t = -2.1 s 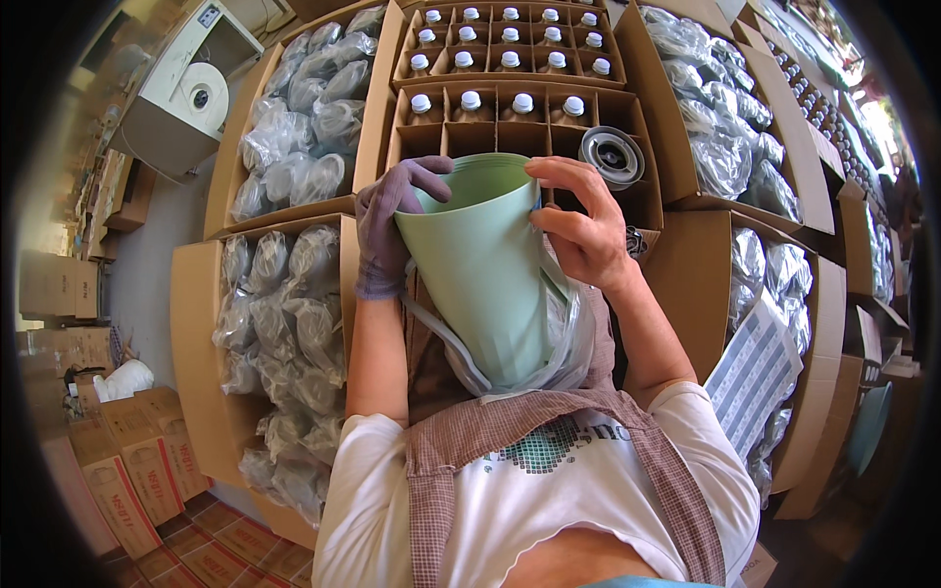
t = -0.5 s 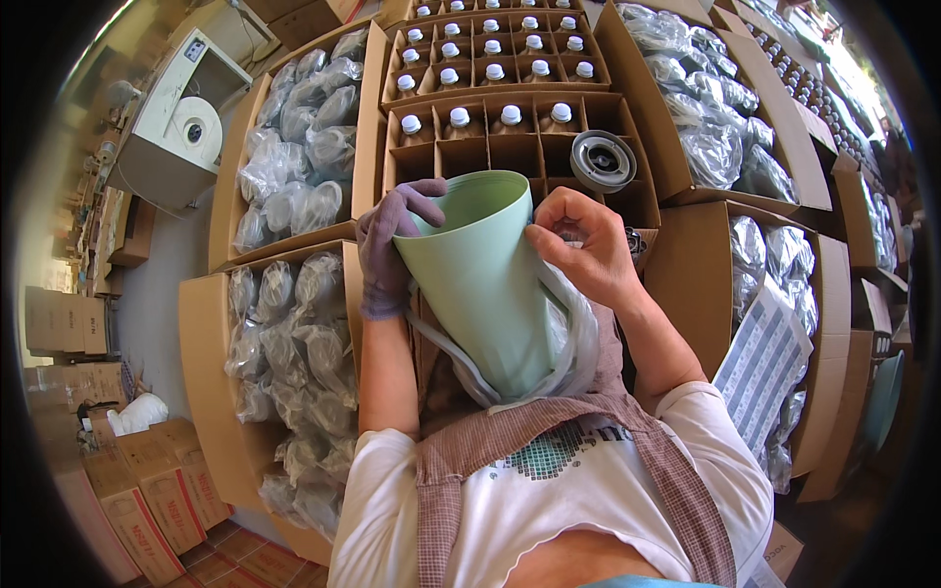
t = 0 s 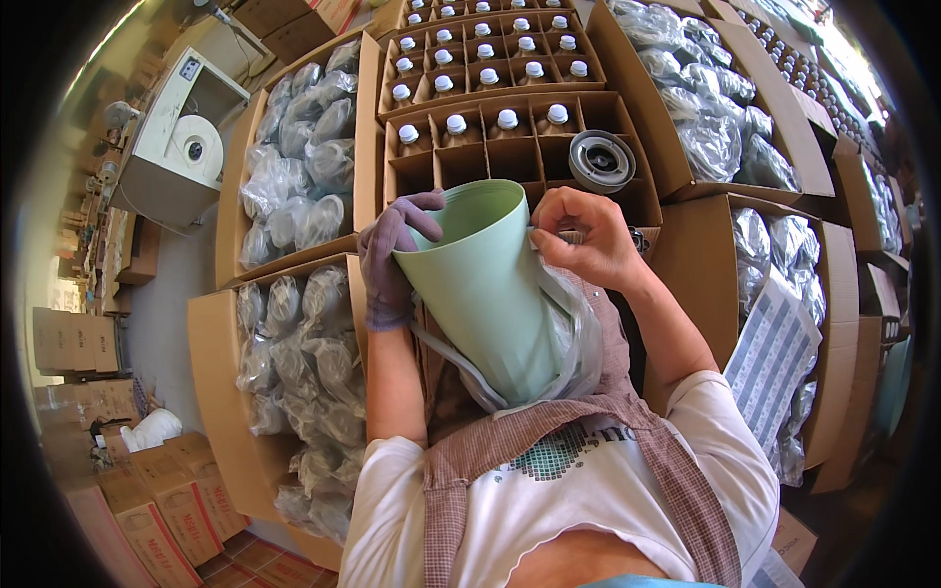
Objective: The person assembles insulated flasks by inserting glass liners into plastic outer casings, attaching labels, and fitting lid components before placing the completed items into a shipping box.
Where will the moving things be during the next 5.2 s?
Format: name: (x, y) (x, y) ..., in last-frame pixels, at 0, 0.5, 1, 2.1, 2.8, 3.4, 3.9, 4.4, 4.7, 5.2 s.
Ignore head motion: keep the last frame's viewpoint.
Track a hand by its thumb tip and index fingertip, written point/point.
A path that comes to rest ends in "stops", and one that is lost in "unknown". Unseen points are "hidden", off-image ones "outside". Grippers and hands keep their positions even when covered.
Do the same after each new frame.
mint green flask casing: (478, 297) (477, 296) (474, 296) (472, 296) (479, 289) (494, 252) (510, 254) (510, 254) (518, 265) (518, 265)
silvered glass liner: (556, 122) (556, 122) (556, 122) (556, 122) (556, 122) (554, 129) (539, 90) (477, 77) (501, 106) (505, 174)
small sticker label: (531, 238) (542, 231) (546, 226) (619, 237) hidden hidden hidden hidden hidden hidden
clear plastic bag: (570, 353) (565, 358) (559, 357) (554, 354) (513, 377) (499, 340) (456, 321) (456, 321) (501, 351) (504, 348)
left hand: (386, 208)/(434, 228) (380, 216)/(414, 253) (381, 214)/(416, 238) (396, 208)/(416, 235) (485, 256)/(459, 206) (429, 221)/(455, 207) (438, 102)/(467, 125) (423, 92)/(485, 75) (440, 140)/(494, 127) (422, 134)/(503, 117)
right hand: (535, 239)/(543, 234) (545, 225)/(552, 227) (552, 221)/(557, 223) (621, 237)/(626, 236) (502, 231)/(474, 240) (549, 126)/(559, 101) (539, 77)/(532, 52) (496, 52)/outside (480, 33)/(490, 7) (534, 186)/(492, 138)

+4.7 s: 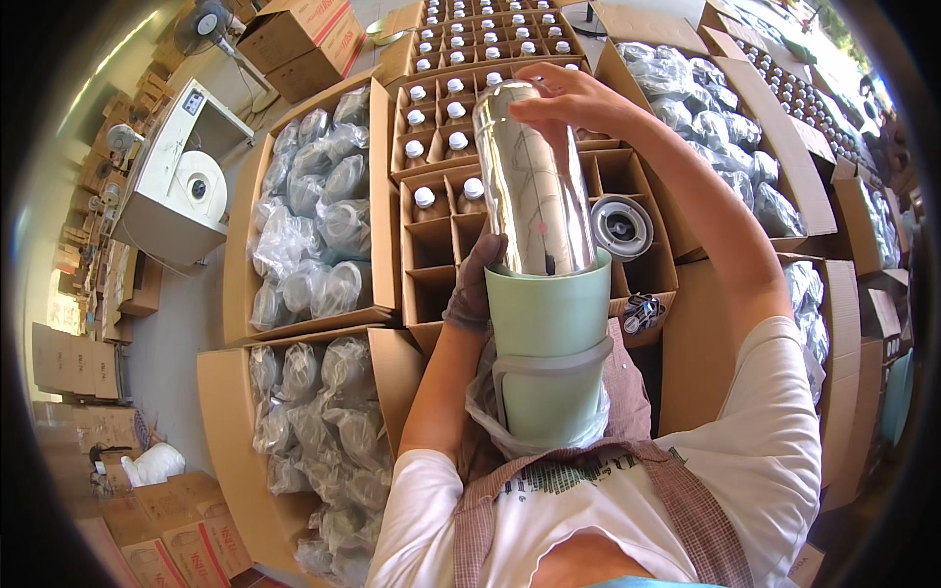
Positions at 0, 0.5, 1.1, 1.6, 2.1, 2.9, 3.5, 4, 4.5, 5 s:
mint green flask casing: (548, 353) (551, 358) (558, 369) (565, 394) (560, 394) (545, 399) (546, 378) (545, 367) stops
silvered glass liner: (532, 188) (540, 269) (544, 298) (556, 326) (546, 338) (536, 347) (546, 312) (546, 312) (534, 308) (534, 308)
round gray threaded lid: (620, 228) (620, 228) (620, 228) (620, 228) (620, 228) (620, 228) (620, 227) (619, 226) (523, 176) (498, 150)
clear plastic bag: (532, 434) (537, 435) (546, 446) (550, 462) (548, 466) (541, 469) (542, 445) (541, 433) stops
left hand: (474, 231)/(524, 210) (461, 234)/(535, 202) (496, 250)/(554, 223) (532, 273)/(576, 261) (511, 268)/(562, 264) (491, 270)/(521, 279) (533, 289)/(531, 257) (537, 303)/(542, 277) (453, 169)/(494, 152) (465, 169)/(473, 147)
right hand: (515, 111)/(518, 72) (574, 289)/(529, 233) (567, 313)/(566, 286) (582, 346)/(560, 310) (569, 353)/(565, 327) (535, 357)/(546, 322) (560, 260)/(557, 257) (600, 261)/(600, 224) (578, 170)/(572, 151) (512, 197)/(522, 126)

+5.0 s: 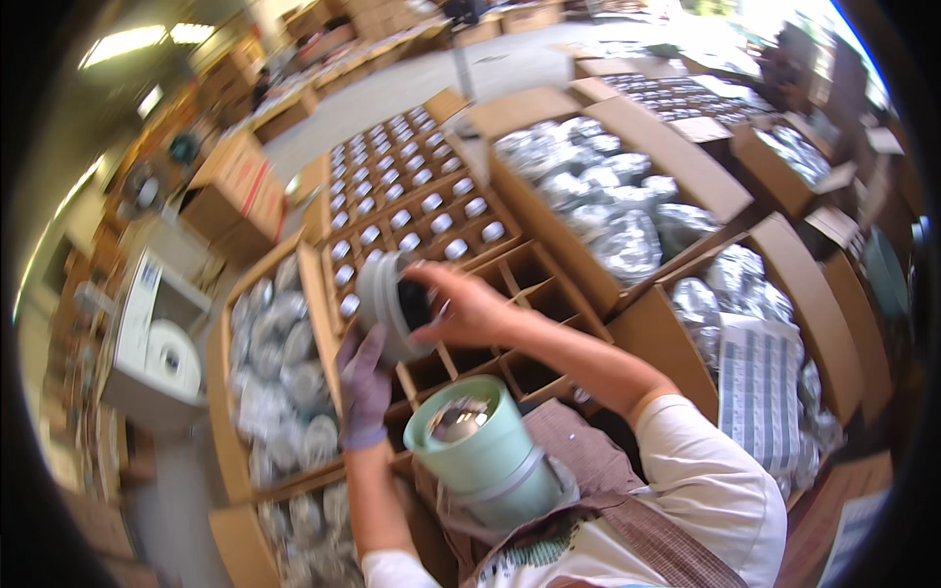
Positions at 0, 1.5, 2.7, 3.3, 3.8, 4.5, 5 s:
round gray threaded lid: (394, 306) (413, 272) (368, 306) (386, 308) (413, 348) (443, 398) (434, 413)
left hand: (373, 330)/(377, 306) (457, 339)/(403, 265) (397, 316)/(370, 293) (432, 328)/(362, 290) (424, 401)/(396, 337) (433, 446)/(423, 392) (363, 394)/(422, 377)
right hand: (419, 337)/(409, 277) (431, 249)/(405, 248) (384, 333)/(402, 265) (388, 312)/(399, 269) (474, 278)/(460, 273) (493, 398)/(462, 376) (448, 448)/(451, 401)

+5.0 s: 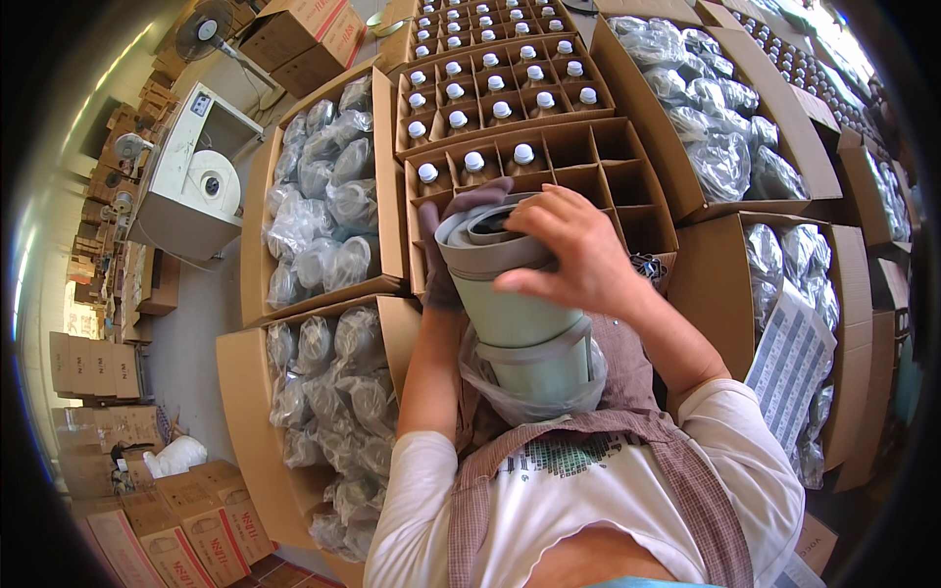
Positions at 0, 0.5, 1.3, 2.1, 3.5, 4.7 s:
mint green flask casing: (526, 323) (537, 307) (531, 300) (546, 304) stops
round gray threaded lid: (496, 240) (518, 217) (516, 219) (539, 215) (519, 218) (535, 221)
left hand: (419, 203)/(491, 199) (434, 197)/(474, 183) (444, 186)/(479, 202) (476, 210)/(494, 186) (433, 194)/(459, 178) (501, 217)/(517, 222)
right hand: (503, 280)/(521, 229) (566, 177)/(546, 159) (558, 184)/(533, 194) (572, 160)/(537, 182) (571, 153)/(536, 167) (552, 169)/(523, 196)

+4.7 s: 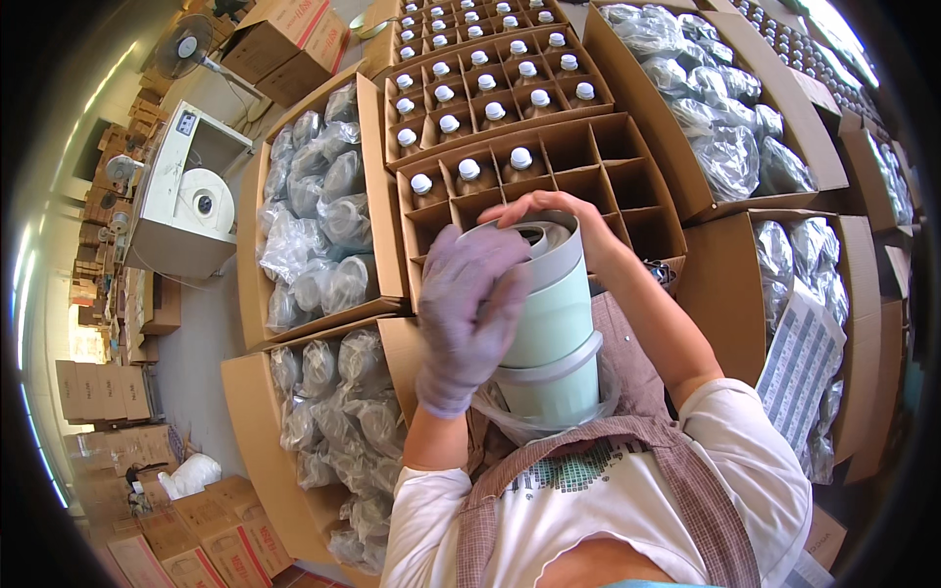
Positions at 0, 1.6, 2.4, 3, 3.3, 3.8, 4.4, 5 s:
mint green flask casing: (547, 331) (526, 364) (554, 361) (531, 357) (541, 352) (549, 364) (584, 445) (609, 414)
round gray threaded lid: (532, 250) (471, 286) (529, 261) (518, 281) (535, 266) (526, 287) (617, 321) (721, 292)
clear plastic bag: (547, 415) (542, 428) (565, 432) (534, 426) (541, 424) (551, 427) (556, 438) (608, 458)
left hand: (494, 261)/(512, 258) (493, 273)/(465, 275) (519, 287)/(514, 273) (450, 295)/(495, 284) (490, 274)/(503, 259) (458, 290)/(482, 256) (531, 370)/(536, 367) (569, 390)/(558, 330)
right hand: (548, 188)/(518, 219) (521, 228)/(498, 249) (543, 220)/(515, 235) (563, 233)/(535, 246) (555, 213)/(533, 227) (509, 263)/(526, 249) (605, 319)/(601, 302) (725, 330)/(717, 298)

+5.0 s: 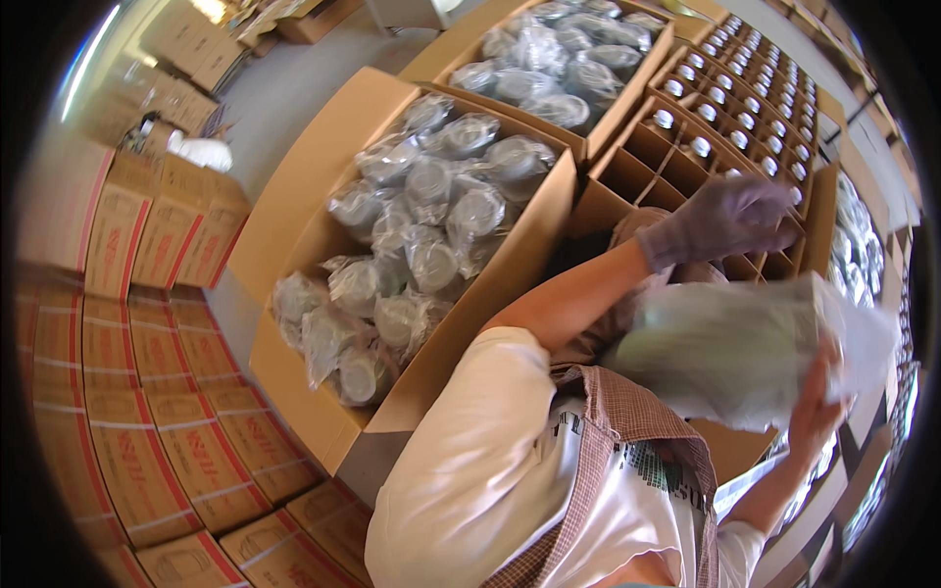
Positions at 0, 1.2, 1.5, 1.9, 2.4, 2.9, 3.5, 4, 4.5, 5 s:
mint green flask casing: (720, 353) (287, 289) (314, 257) (321, 291) (327, 263) (327, 263) hidden hidden hidden hidden
round gray threaded lid: (823, 345) (252, 342) (287, 259) (310, 296) hidden hidden hidden hidden hidden hidden
clear plastic bag: (757, 350) (281, 305) (306, 261) (315, 299) (321, 273) (321, 273) hidden hidden hidden hidden
gray flask in plastic bag: (434, 268) (434, 268) (434, 268) (434, 268) (436, 284) (431, 298) (387, 275) (690, 264) (706, 265) (709, 261)
left hand: (783, 269)/(787, 238) (302, 273)/(293, 273) (352, 251)/(349, 253) (368, 268)/(364, 265) (452, 267)/(448, 267) (449, 261)/(442, 261) (343, 251)/(321, 252) (612, 289)/(610, 263) (685, 266)/(694, 213) (720, 139)/(725, 146)
right hand: (816, 366)/(821, 345) (701, 231)/(694, 241) (703, 261)/(697, 267) (705, 260)/(697, 263) (715, 262)/(706, 264) (714, 259)/(705, 258) (703, 258)/(694, 260) (765, 239)/(743, 208) (709, 281)/(695, 263) (668, 364)/(688, 343)

